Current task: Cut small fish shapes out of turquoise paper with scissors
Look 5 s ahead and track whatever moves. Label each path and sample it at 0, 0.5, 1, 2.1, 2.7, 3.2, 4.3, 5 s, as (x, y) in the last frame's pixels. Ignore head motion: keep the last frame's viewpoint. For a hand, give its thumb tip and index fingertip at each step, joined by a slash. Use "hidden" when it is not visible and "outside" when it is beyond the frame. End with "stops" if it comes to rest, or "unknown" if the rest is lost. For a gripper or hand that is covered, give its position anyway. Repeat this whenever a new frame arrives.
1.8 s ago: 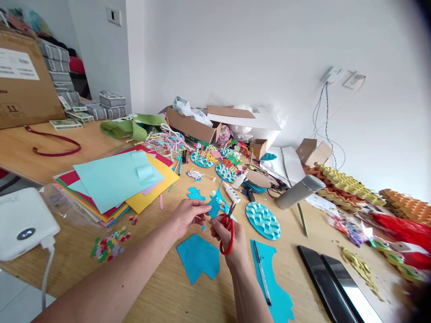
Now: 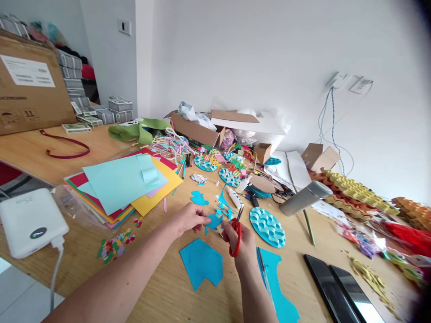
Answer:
red-handled scissors: (236, 232) (238, 231) (238, 231) (241, 230) (244, 231) (247, 230) (246, 231) (243, 231)
turquoise paper fish cutout: (214, 221) (197, 207) stops
oblong turquoise paper piece: (210, 262) (210, 262) (210, 262) (210, 262) (210, 262) (210, 262) (212, 266) (212, 272)
left hand: (215, 220)/(208, 222) (187, 205)/(194, 198) (204, 217)/(205, 212) (209, 217)/(208, 201) (191, 194)/(192, 183) (208, 224)/(205, 226) (207, 279)/(212, 257) (202, 269)/(215, 260)
right hand: (221, 219)/(224, 231) (224, 217)/(226, 231) (225, 217)/(228, 232) (230, 215)/(229, 229) (235, 215)/(233, 228) (240, 215)/(237, 228) (240, 215)/(238, 227) (236, 216)/(236, 229)

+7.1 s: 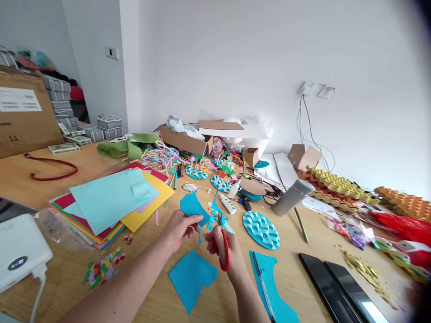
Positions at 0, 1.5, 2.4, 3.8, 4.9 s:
red-handled scissors: (224, 242) (213, 247) stops
right hand: (214, 225)/(206, 242) (202, 232)/(200, 254) (203, 230)/(200, 254) stops

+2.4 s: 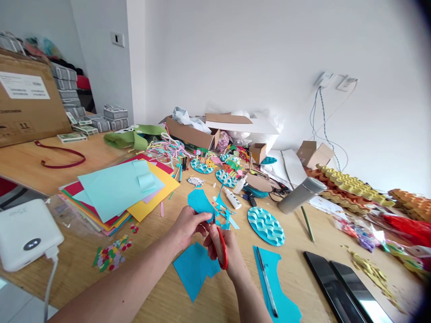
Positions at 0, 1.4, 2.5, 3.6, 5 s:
red-handled scissors: (218, 240) (219, 241) (221, 242) (221, 242) (237, 234)
oblong turquoise paper piece: (201, 204) (201, 205) (201, 205) (202, 205) (226, 198)
right hand: (209, 223)/(205, 246) (210, 222)/(206, 245) (211, 222)/(206, 246) (210, 222)/(209, 247) (228, 213)/(222, 236)

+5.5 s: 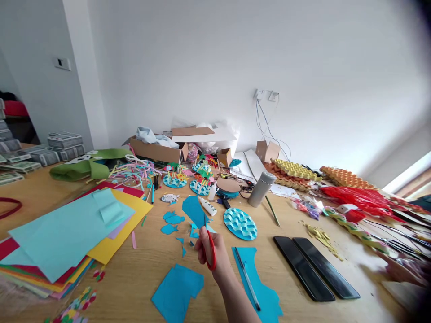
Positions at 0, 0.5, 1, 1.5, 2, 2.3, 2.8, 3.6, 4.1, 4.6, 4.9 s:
red-handled scissors: (209, 243) (208, 243) (193, 257) stops
oblong turquoise paper piece: (195, 211) (192, 211) (172, 224) (167, 226) stops
right hand: (198, 224)/(197, 250) (201, 227)/(194, 252) (182, 240)/(182, 267) (179, 243)/(179, 271) (178, 244)/(179, 272) (177, 245)/(180, 272) (177, 246)/(182, 272) stops

